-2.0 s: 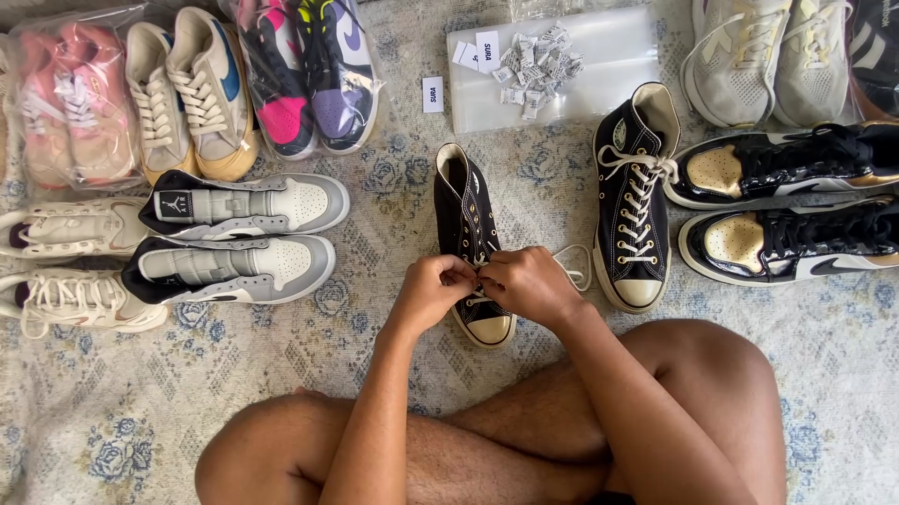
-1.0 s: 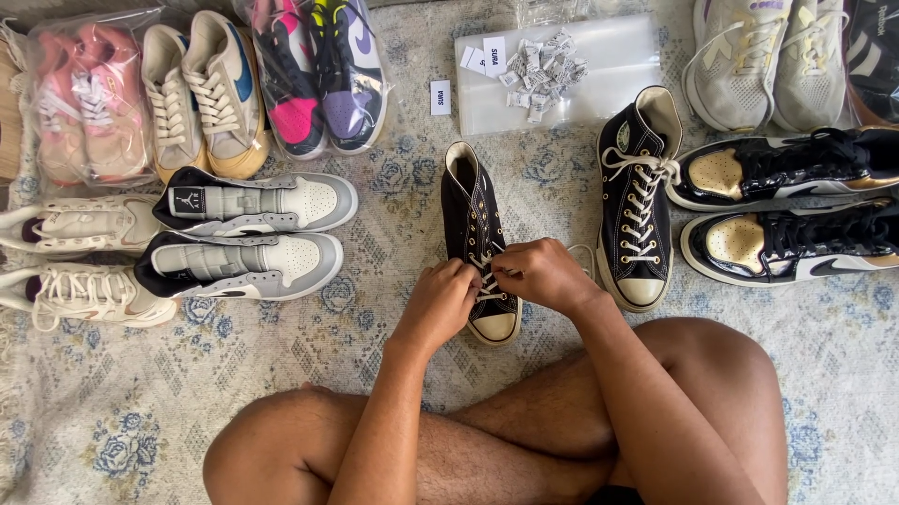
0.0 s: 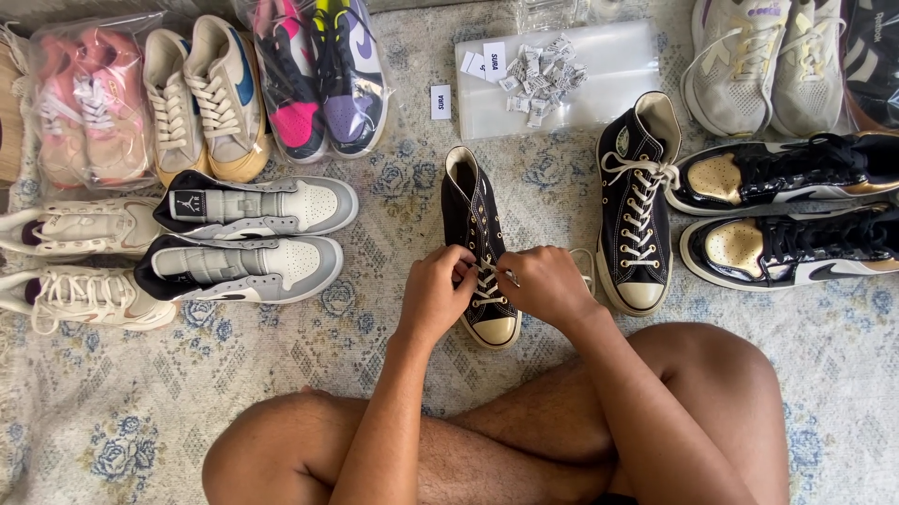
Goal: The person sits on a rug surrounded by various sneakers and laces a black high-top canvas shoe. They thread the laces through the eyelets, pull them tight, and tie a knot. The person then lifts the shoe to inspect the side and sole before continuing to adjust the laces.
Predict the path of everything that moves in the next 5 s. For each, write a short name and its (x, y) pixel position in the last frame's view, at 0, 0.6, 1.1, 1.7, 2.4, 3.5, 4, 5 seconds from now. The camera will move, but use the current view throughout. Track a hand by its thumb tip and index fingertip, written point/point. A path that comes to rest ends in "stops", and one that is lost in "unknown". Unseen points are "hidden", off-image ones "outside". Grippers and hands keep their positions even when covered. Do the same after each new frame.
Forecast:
white shoelace: (486, 282) (490, 278) (490, 276) (491, 274) (491, 287) (494, 351) (492, 351) (486, 354)
black high-top canvas shoe: (479, 248) (482, 247) (482, 245) (483, 244) (499, 242) stops
left hand: (471, 272)/(472, 262) (479, 271)/(465, 263) (481, 279)/(463, 254) (478, 276)/(464, 252) (473, 252)/(479, 239) (484, 340)/(487, 342) (483, 348)/(484, 333) (465, 330)/(469, 310)
right hand: (501, 279)/(507, 275) (502, 268)/(501, 270) (503, 265)/(505, 270) (510, 264)/(510, 270) (510, 274)/(466, 256) (526, 345)/(505, 315) (518, 347)/(500, 322) (498, 337)/(482, 331)

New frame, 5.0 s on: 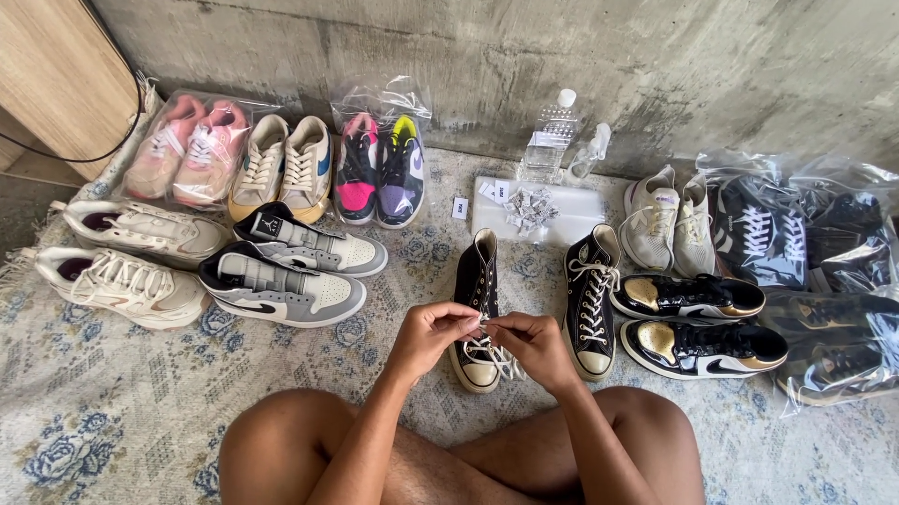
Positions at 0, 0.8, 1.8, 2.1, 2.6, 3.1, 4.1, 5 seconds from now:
white shoelace: (485, 344) (478, 339) (486, 343) (502, 324) (513, 308) (504, 320) (497, 313) (494, 332)
left hand: (474, 322)/(476, 314) (472, 321)/(472, 314) (485, 307)/(491, 311) (508, 261)/(505, 258) (506, 269)/(505, 266) (478, 309)/(477, 309) (472, 327)/(471, 323) (474, 315)/(474, 312)
right hand: (495, 330)/(485, 326) (482, 337)/(471, 335) (483, 327)/(471, 346) (506, 312)/(496, 335) (542, 303)/(529, 325) (546, 296)/(530, 319) (541, 290)/(514, 272) (529, 307)/(527, 330)

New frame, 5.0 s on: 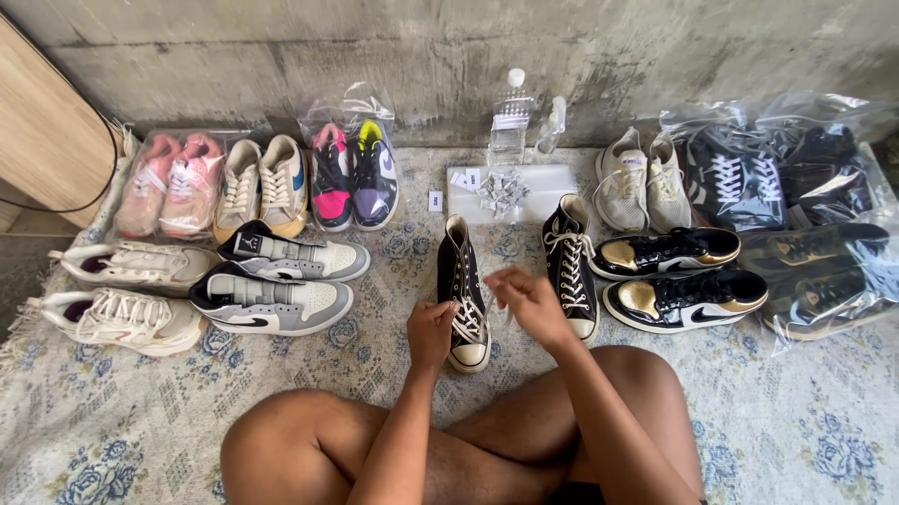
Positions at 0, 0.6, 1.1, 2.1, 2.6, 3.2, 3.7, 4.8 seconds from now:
white shoelace: (469, 317) (468, 339) (454, 332) (448, 314) (453, 316) stops
left hand: (452, 304)/(452, 302) (440, 290)/(427, 285) (427, 251)/(426, 247) (433, 301)/(433, 307) (453, 296)/(452, 313) (457, 294)/(452, 306) (438, 295)/(438, 306) (436, 285)/(422, 301)
right hand: (493, 288)/(495, 311) (519, 308)/(526, 338) (488, 333)/(493, 349) (460, 299)/(466, 297) (459, 308)/(458, 312) (466, 309)/(466, 313) (484, 295)/(481, 304) (482, 290)/(478, 298)

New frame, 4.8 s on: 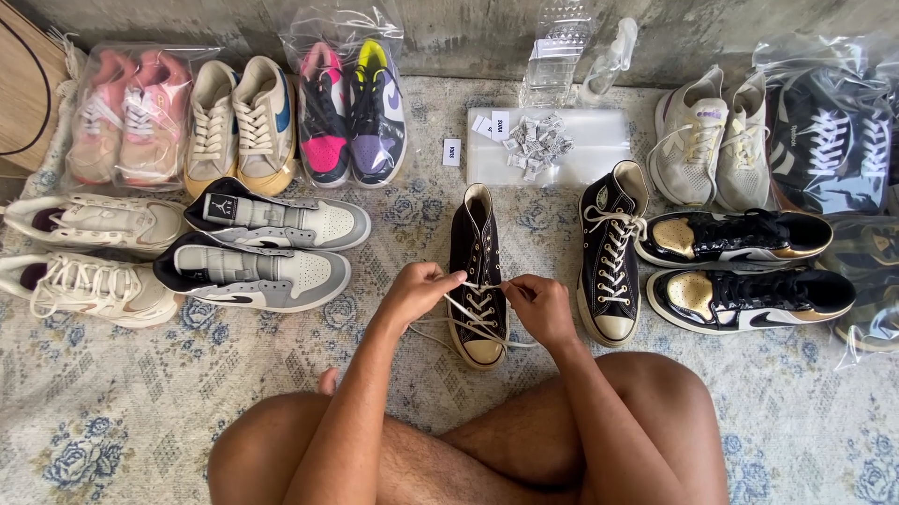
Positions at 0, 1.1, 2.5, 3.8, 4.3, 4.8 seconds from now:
white shoelace: (478, 306) (465, 305) (482, 309) (489, 316) (487, 324) (486, 342)
left hand: (455, 276)/(437, 294) (412, 308)/(391, 297) (465, 315)/(468, 324) (431, 309)/(436, 314) (435, 314)/(442, 319) (469, 348)/(479, 352)
right hand: (511, 282)/(505, 288) (502, 296)/(501, 288) (502, 292)/(503, 303) (555, 319)/(565, 324) (543, 330)/(555, 333) (492, 326)/(503, 301)

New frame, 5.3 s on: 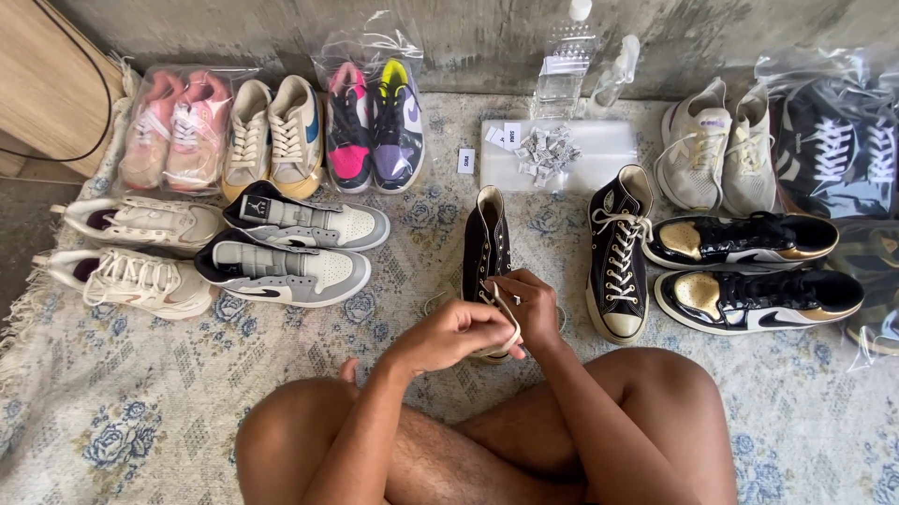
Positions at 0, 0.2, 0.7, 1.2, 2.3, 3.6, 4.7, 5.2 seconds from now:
white shoelace: (503, 311) (492, 299) (505, 295) (496, 295) (492, 298) (489, 299) stops
left hand: (509, 336)/(521, 340) (464, 291)/(468, 274) (498, 296)/(504, 288) (461, 313)/(463, 314) (449, 311)/(447, 314) (455, 319)/(455, 325) (485, 287)/(487, 297) (490, 294)/(490, 305)
right hand: (491, 286)/(490, 281) (498, 279)/(495, 272) (512, 267)/(510, 265) (530, 260)/(523, 262) (513, 267)/(508, 265) (526, 259)/(518, 259) (509, 289)/(521, 261) (499, 291)/(491, 284)

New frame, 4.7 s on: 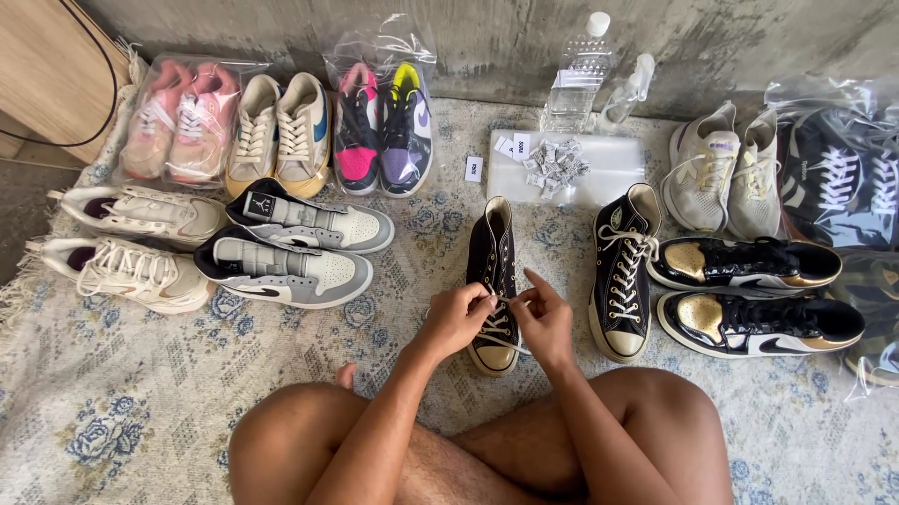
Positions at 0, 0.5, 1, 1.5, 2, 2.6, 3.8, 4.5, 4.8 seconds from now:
left hand: (490, 302)/(491, 312) (495, 309)/(494, 321) (494, 303)/(499, 281) (481, 297)/(495, 281) (483, 296)/(491, 286) (480, 289)/(483, 289) (467, 286)/(469, 291) stops
right hand: (514, 304)/(526, 276) (503, 306)/(495, 299) (514, 293)/(517, 286) (508, 289)/(510, 283) (502, 288)/(505, 279) (500, 293)/(491, 277) (495, 308)/(501, 300) (487, 294)/(493, 306) (499, 297)/(496, 301)

